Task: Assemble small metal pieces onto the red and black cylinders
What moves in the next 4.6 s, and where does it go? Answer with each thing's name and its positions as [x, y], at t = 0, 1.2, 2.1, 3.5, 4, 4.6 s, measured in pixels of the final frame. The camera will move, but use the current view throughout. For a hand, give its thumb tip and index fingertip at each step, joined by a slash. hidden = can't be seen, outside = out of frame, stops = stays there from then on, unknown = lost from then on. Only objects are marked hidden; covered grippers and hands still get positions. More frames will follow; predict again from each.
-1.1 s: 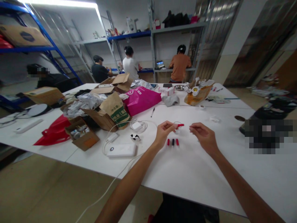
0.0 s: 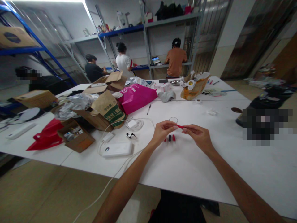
left hand: [178, 128]/[177, 125] [179, 128]/[177, 127] [179, 128]/[177, 129] [179, 130]/[179, 129] [180, 132]/[181, 130] [179, 130]/[179, 129]
right hand: [184, 130]/[183, 127] [183, 130]/[183, 129] [184, 129]/[183, 133] [185, 128]/[185, 132] [186, 129]/[187, 135] [187, 127]/[185, 126]

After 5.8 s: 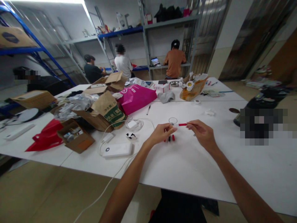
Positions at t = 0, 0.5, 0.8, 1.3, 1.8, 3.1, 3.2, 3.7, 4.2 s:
red cylinder: [182, 125] [175, 114] [173, 117] [172, 122] stops
red cylinder: [165, 140] [164, 138] [163, 135] [163, 135] [165, 128] [179, 133] [180, 133] [181, 135] [183, 133]
left hand: [177, 129]/[172, 135] [168, 137]/[164, 137] [165, 138]/[164, 138] [166, 139]/[165, 138] [169, 124]/[169, 125] [183, 135]/[181, 134] [183, 136]/[181, 135] [184, 137]/[181, 133] [182, 135]/[181, 132]
right hand: [189, 126]/[187, 124] [179, 111]/[176, 113] [176, 113]/[173, 114] [184, 127]/[187, 123] [190, 135]/[191, 134] [185, 137]/[183, 135] [185, 138]/[183, 135] [185, 138]/[184, 135] [185, 136]/[185, 134]

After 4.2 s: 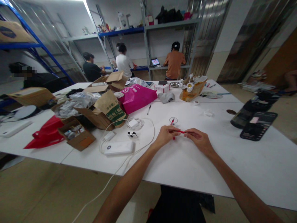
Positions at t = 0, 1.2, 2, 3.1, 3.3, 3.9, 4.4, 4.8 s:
red cylinder: [183, 132] [183, 133] [182, 131] [183, 132] [183, 134] [177, 117] [173, 120] [173, 120]
black cylinder: [168, 137] [168, 137] [168, 137] [168, 137] [168, 137] [168, 137] [168, 137] [171, 126]
left hand: [182, 133]/[181, 131] [181, 134]/[182, 133] [182, 133]/[181, 133] [181, 133]/[181, 132] [182, 134]/[182, 134] [168, 134]/[164, 135] [170, 139]/[167, 138] [172, 130]/[171, 129]
right hand: [185, 135]/[185, 133] [187, 133]/[186, 136] [186, 134]/[186, 134] [187, 134]/[187, 137] [187, 134]/[188, 139] [180, 117]/[180, 117] [171, 118]/[171, 116] [181, 124]/[182, 124]

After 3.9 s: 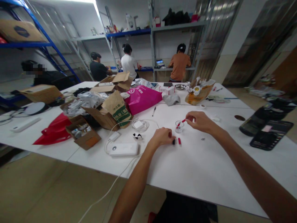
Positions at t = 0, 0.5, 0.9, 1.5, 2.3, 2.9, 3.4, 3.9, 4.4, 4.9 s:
black cylinder: [174, 142] [175, 140] [178, 130] [179, 123] [187, 129] [187, 130] [187, 131] stops
left hand: [174, 138]/[170, 138] [176, 142]/[173, 141] [179, 134]/[178, 133] [180, 125]/[178, 125] [187, 132]/[186, 130] stops
right hand: [188, 121]/[188, 121] [178, 121]/[178, 120] [189, 128]/[189, 128] [201, 140]/[202, 138] [194, 130]/[194, 127] [191, 132]/[191, 130] [190, 134]/[189, 131] [191, 132]/[190, 133] [191, 133]/[190, 132] [192, 131]/[194, 140]

